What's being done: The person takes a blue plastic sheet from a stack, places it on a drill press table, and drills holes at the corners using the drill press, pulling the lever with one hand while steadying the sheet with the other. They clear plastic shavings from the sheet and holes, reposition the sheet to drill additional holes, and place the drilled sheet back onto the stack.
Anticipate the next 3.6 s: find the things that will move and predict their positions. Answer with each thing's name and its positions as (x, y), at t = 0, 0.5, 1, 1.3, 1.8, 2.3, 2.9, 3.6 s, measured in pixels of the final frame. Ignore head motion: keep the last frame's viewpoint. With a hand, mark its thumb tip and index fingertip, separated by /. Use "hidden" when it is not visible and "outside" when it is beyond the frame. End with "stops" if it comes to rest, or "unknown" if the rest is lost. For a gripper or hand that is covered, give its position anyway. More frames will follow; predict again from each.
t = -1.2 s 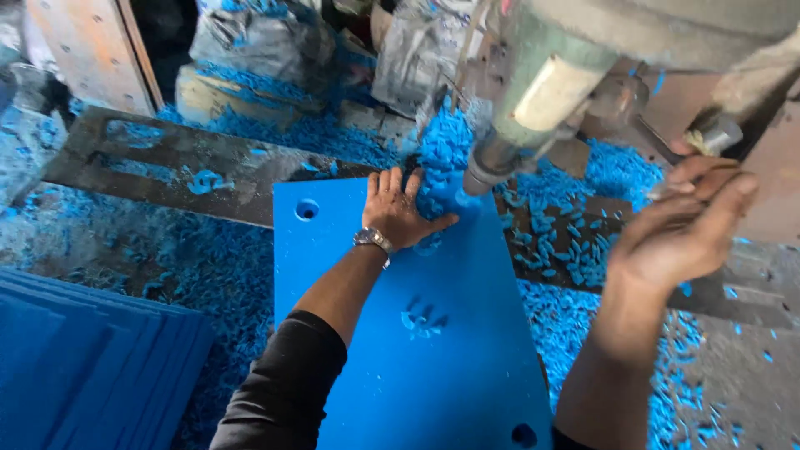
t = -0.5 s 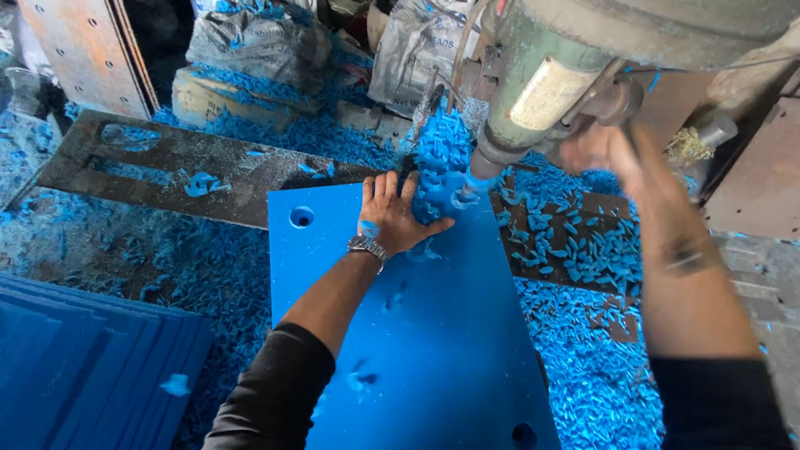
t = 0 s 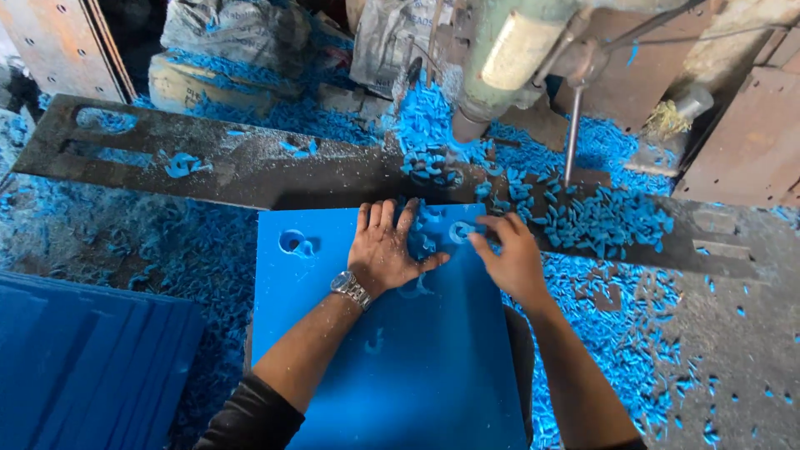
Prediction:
left hand: (445, 259)/(413, 201) (446, 257)/(416, 203) (447, 254)/(418, 203) (445, 252)/(416, 202) (447, 259)/(417, 201) (448, 261)/(418, 202) (598, 424)/(602, 387) (212, 351)/(207, 339)
right hand: (471, 237)/(475, 221) (503, 226)/(517, 217) (471, 225)/(477, 222) (458, 213)/(464, 215) (468, 255)/(466, 252) (548, 186)/(539, 196) (616, 372)/(616, 357) outside/(532, 446)

